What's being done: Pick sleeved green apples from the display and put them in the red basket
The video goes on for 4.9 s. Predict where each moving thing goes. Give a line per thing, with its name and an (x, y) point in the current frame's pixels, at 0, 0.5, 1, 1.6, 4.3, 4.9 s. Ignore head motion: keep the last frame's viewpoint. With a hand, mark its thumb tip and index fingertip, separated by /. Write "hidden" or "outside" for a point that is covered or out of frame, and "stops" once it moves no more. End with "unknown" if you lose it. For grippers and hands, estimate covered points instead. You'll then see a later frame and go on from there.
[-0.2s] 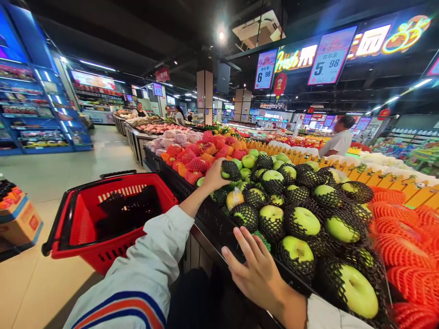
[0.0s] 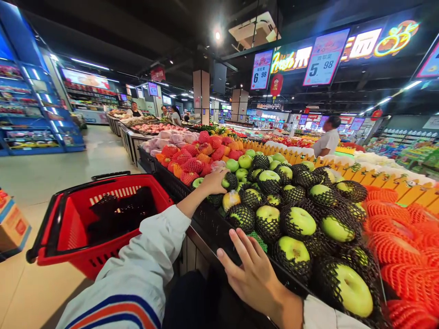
left hand: (226, 191)/(230, 173) (227, 191)/(233, 175) (237, 184)/(236, 187) (234, 186)/(234, 187) (144, 175)/(140, 175) (198, 297)/(192, 301)

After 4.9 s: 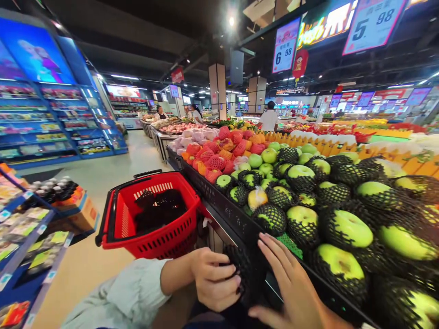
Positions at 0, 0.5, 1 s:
empty black foam net sleeve: (237, 266) (243, 282) (252, 288)
left hand: (230, 297)/(225, 299) (259, 186)/(262, 180) (259, 189)/(271, 181)
right hand: (250, 312)/(258, 248) (254, 301)/(253, 287) (258, 306)/(245, 300)

